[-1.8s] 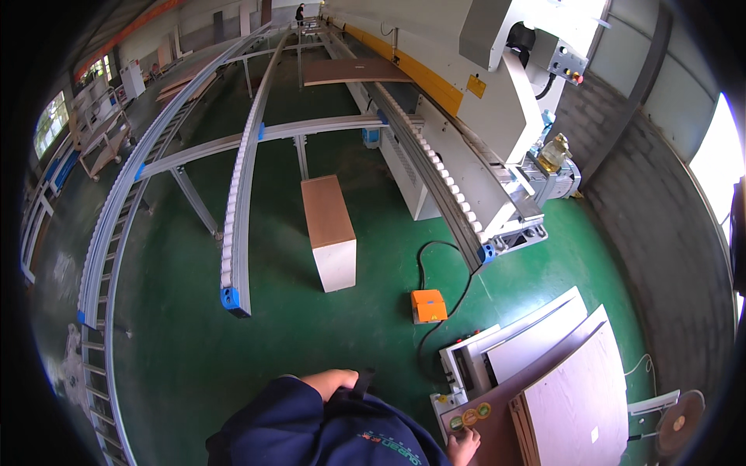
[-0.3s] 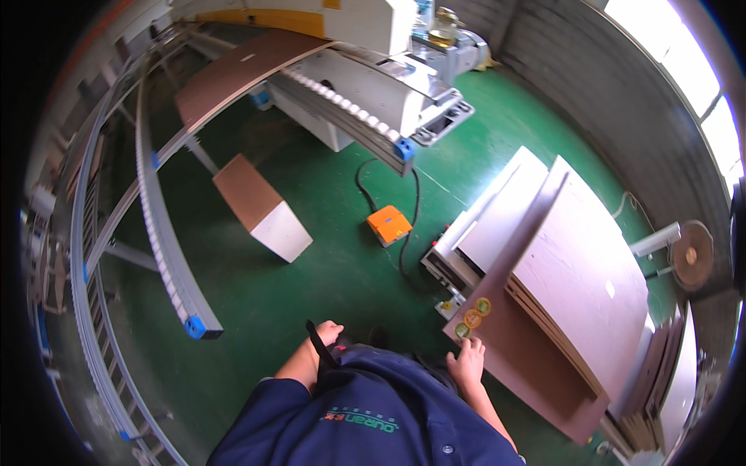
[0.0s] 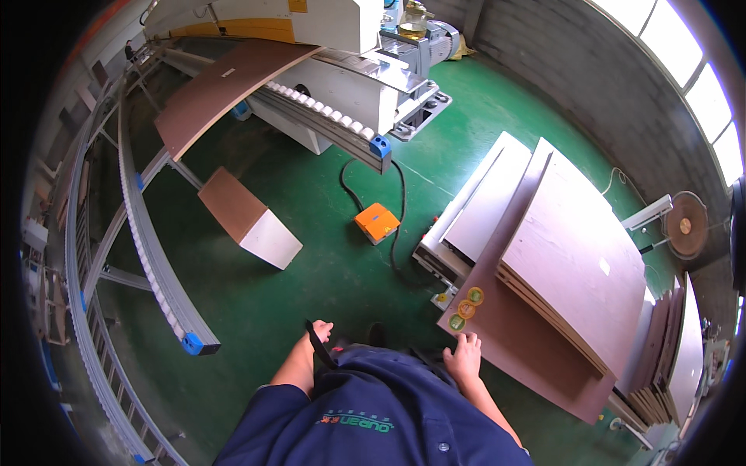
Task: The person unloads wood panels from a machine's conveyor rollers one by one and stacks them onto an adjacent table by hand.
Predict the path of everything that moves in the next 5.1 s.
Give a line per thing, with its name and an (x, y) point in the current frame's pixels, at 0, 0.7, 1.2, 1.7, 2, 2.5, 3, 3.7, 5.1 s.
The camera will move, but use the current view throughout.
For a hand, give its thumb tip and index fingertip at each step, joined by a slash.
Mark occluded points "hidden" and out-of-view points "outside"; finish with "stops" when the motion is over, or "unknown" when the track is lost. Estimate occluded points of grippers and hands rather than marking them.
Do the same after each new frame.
brown wood panel with small corner notch: (226, 79) (226, 79) (274, 92) (322, 107) (330, 127) (347, 140) (426, 199) (536, 266) (609, 272)
left hand: (334, 323)/(331, 328) (250, 265)/(259, 271) (197, 213)/(213, 216) (236, 227)/(245, 227) (261, 259)/(267, 257) (237, 256)/(245, 257) (223, 228)/(228, 239) (326, 199)/(323, 215) (521, 209)/(509, 208)
right hand: (450, 350)/(460, 338) (457, 344)/(463, 335) (445, 332)/(451, 325) (417, 261)/(416, 256) (419, 202)/(408, 204) (412, 219)/(414, 206) (427, 293)/(417, 281) (481, 353)/(476, 340) (616, 362)/(621, 371)

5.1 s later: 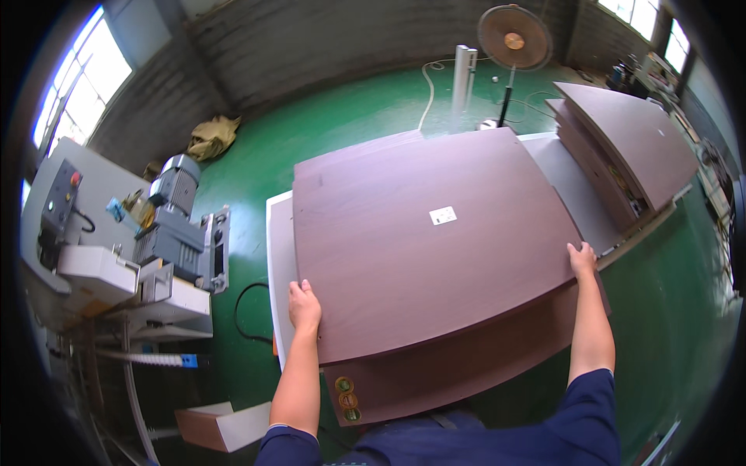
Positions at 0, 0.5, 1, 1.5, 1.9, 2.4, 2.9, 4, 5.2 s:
brown wood panel with small corner notch: (441, 228) (436, 232) (430, 235) (420, 236) stops
brown wood panel with drilled holes: (100, 391) (100, 391) (100, 391) (100, 391) (100, 391) (100, 391) (100, 391) (153, 373) (190, 390)
left hand: (305, 282)/(301, 289) (301, 290)/(299, 292) (312, 359)/(315, 361) (330, 438)/(340, 446) (272, 444)/(281, 446) (200, 459)/(209, 457) (176, 455)/(185, 452) (186, 445)/(194, 442) (213, 462)/(222, 458)
right hand: (568, 247)/(584, 243) (567, 252)/(584, 245) (506, 294)/(519, 282) (384, 375)/(374, 361) (362, 401)/(356, 393) (356, 403)/(354, 394) (358, 405)/(358, 395) (267, 406)/(266, 398) (266, 407)/(271, 401)

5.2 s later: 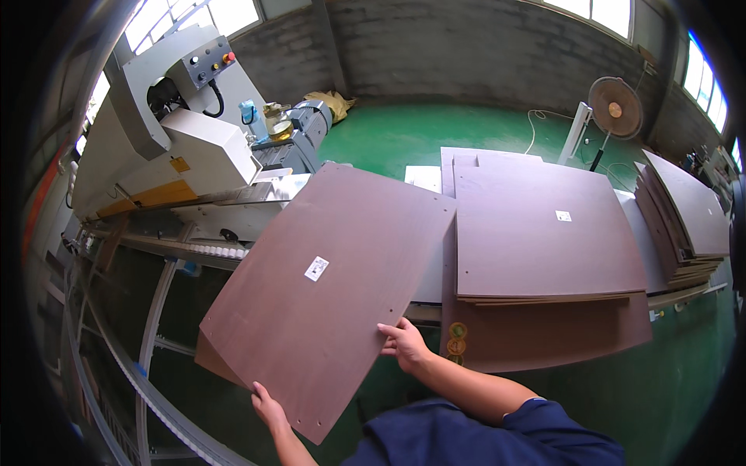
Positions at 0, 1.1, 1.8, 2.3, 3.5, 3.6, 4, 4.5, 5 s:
brown wood panel with drilled holes: (322, 275) (509, 257) (570, 225) (574, 215) (556, 222) stops
brown wood panel with stepped cutout: (162, 263) (162, 263) (162, 263) (162, 263) (162, 263) (162, 263) (162, 263) (162, 263) (208, 263)
left hand: (253, 383)/(261, 384) (365, 295)/(361, 304) (450, 238)/(429, 238) (468, 231)/(443, 224) (351, 371)/(351, 380) (335, 395)/(339, 406) (262, 380)/(275, 383) (198, 355)/(212, 361) (214, 332)/(224, 328)
right hand: (380, 327)/(383, 325) (499, 344)/(498, 343) (613, 297)/(624, 291) (620, 280)/(630, 272) (563, 302)/(571, 296) (540, 308)/(546, 295) (501, 302)/(502, 288) (458, 323)/(458, 312) (389, 322)/(388, 311)

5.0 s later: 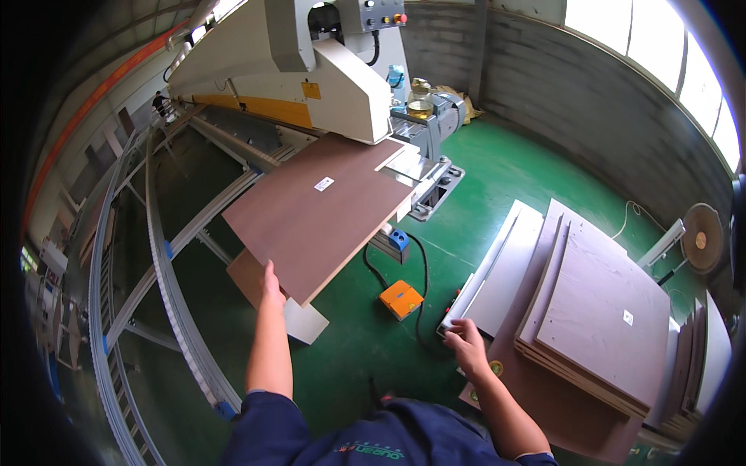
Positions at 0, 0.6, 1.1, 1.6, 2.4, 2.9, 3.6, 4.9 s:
brown wood panel with stepped cutout: (319, 198) (387, 239) (499, 270) (582, 300) (623, 327) (624, 322) (624, 315) (604, 311)
left hand: (268, 259)/(278, 261) (317, 320)/(332, 317) (342, 322)/(351, 307) (430, 314)/(444, 301) (531, 287)/(520, 274) (527, 283)/(519, 280) (537, 264)/(529, 263) (369, 418)/(366, 421)
right hand: (448, 333)/(451, 322) (435, 316)/(435, 316) (511, 352)/(507, 351) (553, 407)/(549, 402) (539, 402)/(536, 401) (607, 401)/(619, 396) (610, 383)/(617, 379) (513, 373)/(519, 360)

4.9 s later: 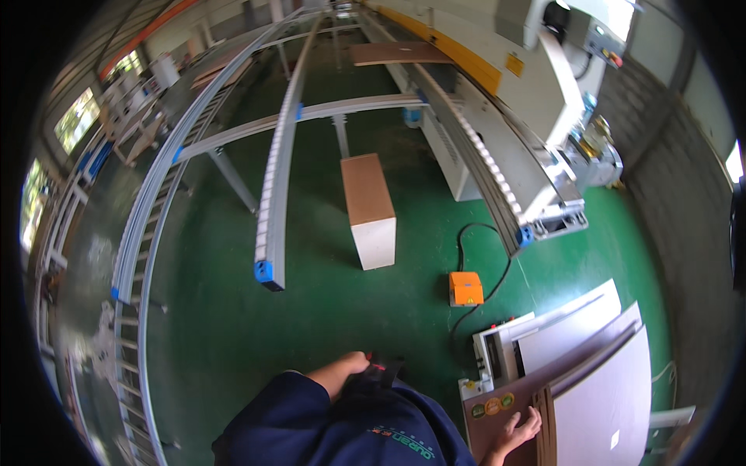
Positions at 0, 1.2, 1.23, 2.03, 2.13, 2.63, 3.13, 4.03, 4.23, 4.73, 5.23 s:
brown wood panel with drilled holes: (401, 52) (401, 52) (401, 52) (401, 52) (401, 52) (525, 143) (573, 188) (572, 216) (559, 222) (570, 275) (607, 353)
left hand: (369, 365)/(363, 365) (365, 235)/(365, 243) (366, 230)/(366, 238) (353, 175)/(355, 187) (352, 171)/(353, 184) (364, 156)/(369, 170) (387, 179)/(397, 184) (376, 245)/(390, 250) (367, 230)/(373, 235) (359, 222)/(358, 231) (436, 243)/(437, 252)
right hand: (518, 415)/(531, 409) (475, 414)/(487, 409) (476, 414)/(487, 409) (474, 416)/(484, 412) (475, 417)/(484, 413) (472, 424)/(481, 421) (480, 379)/(486, 374) (528, 288)/(524, 282) (510, 294)/(505, 287) (490, 334)/(487, 322) (498, 409)/(505, 394)

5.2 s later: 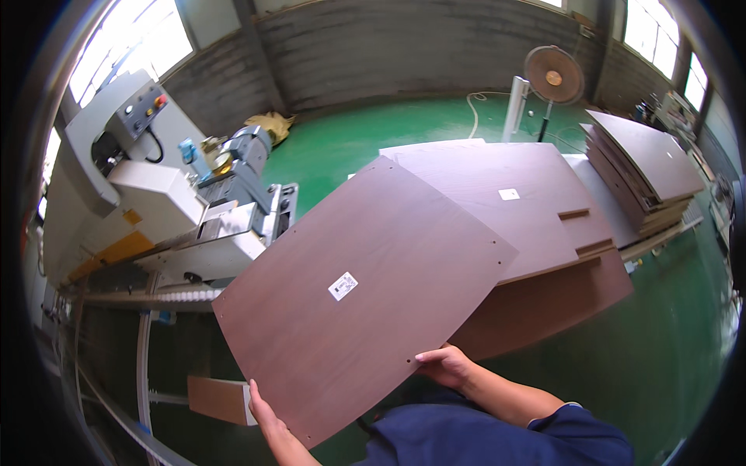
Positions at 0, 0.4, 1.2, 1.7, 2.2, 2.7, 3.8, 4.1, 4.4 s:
brown wood panel with drilled holes: (347, 289) (433, 260) (513, 208) (515, 198) (513, 198) (502, 198) stops
left hand: (251, 382)/(264, 378) (299, 312)/(310, 314) (403, 243)/(388, 245) (411, 233)/(394, 238) (408, 231)/(396, 236) (370, 294)/(369, 297) (374, 405)/(376, 408) (363, 415)/(366, 418) (354, 423)/(356, 426)
right hand: (421, 358)/(411, 343) (474, 343)/(465, 334) (588, 269)/(603, 277) (590, 249)/(604, 257) (589, 247)/(603, 256) (587, 283)/(596, 284) (500, 334)/(504, 315) (483, 349)/(485, 325) (475, 351)/(474, 331)

